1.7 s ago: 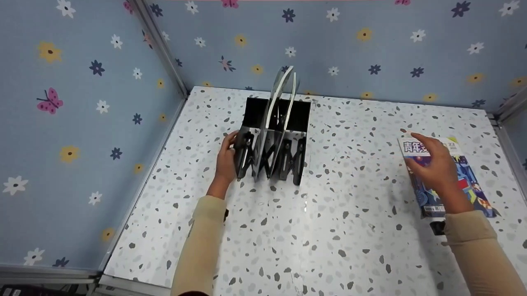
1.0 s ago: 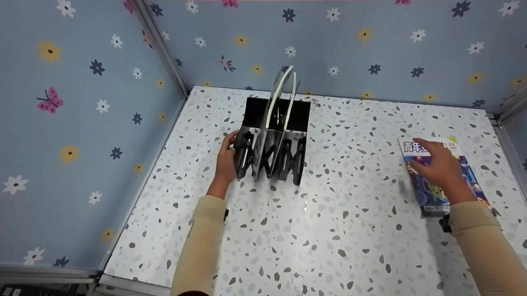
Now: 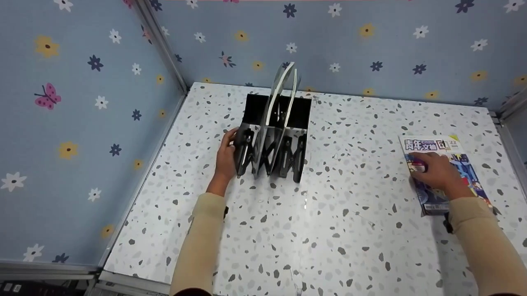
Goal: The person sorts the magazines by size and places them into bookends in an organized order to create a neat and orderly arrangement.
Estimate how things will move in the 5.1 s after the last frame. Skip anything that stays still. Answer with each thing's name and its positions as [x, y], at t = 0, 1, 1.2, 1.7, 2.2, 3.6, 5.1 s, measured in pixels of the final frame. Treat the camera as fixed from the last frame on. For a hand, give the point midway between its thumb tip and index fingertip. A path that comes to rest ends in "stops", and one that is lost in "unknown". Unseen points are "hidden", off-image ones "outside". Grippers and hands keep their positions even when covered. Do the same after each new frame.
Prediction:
magazine with colorful front and yellow back cover: [445, 174] [446, 175] [446, 174] [445, 175] [447, 175] [450, 173] [445, 163]
right hand: [403, 160] [400, 161] [400, 161] [400, 160] [399, 159] [406, 154] [423, 139]

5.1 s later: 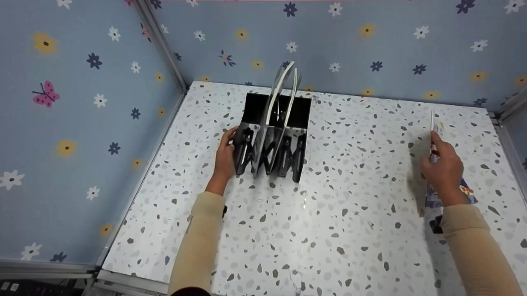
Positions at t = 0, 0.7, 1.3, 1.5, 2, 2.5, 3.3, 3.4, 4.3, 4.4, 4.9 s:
magazine with colorful front and yellow back cover: [444, 164] [428, 152] [416, 140] [406, 137] [401, 134] [395, 126] [373, 109] [370, 105] [353, 81] [351, 79] [331, 75]
right hand: [423, 140] [421, 132] [410, 124] [404, 126] [403, 122] [401, 117] [385, 106] [382, 103] [365, 89] [361, 88] [340, 86]

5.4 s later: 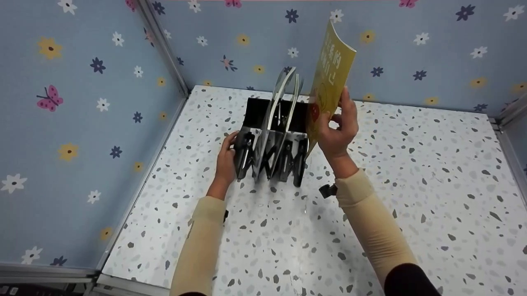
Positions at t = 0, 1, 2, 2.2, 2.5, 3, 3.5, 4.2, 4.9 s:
magazine with colorful front and yellow back cover: [328, 87] [324, 84] [323, 94] [322, 96] [321, 98] [317, 103] [313, 108] [309, 112] [309, 115]
right hand: [330, 95] [326, 99] [323, 107] [322, 109] [320, 112] [316, 116] [313, 119] [310, 123] [311, 126]

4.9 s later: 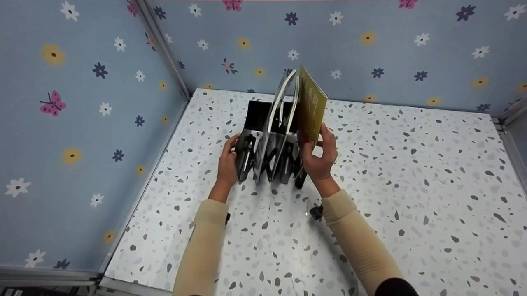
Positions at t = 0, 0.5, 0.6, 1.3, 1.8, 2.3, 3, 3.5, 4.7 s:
magazine with colorful front and yellow back cover: [309, 118] [307, 119] [307, 120] [308, 124] [307, 130] [309, 136] [309, 137] [311, 137] [315, 135]
right hand: [311, 129] [309, 130] [310, 131] [311, 136] [305, 144] [303, 147] [306, 145] [312, 134] [314, 136]

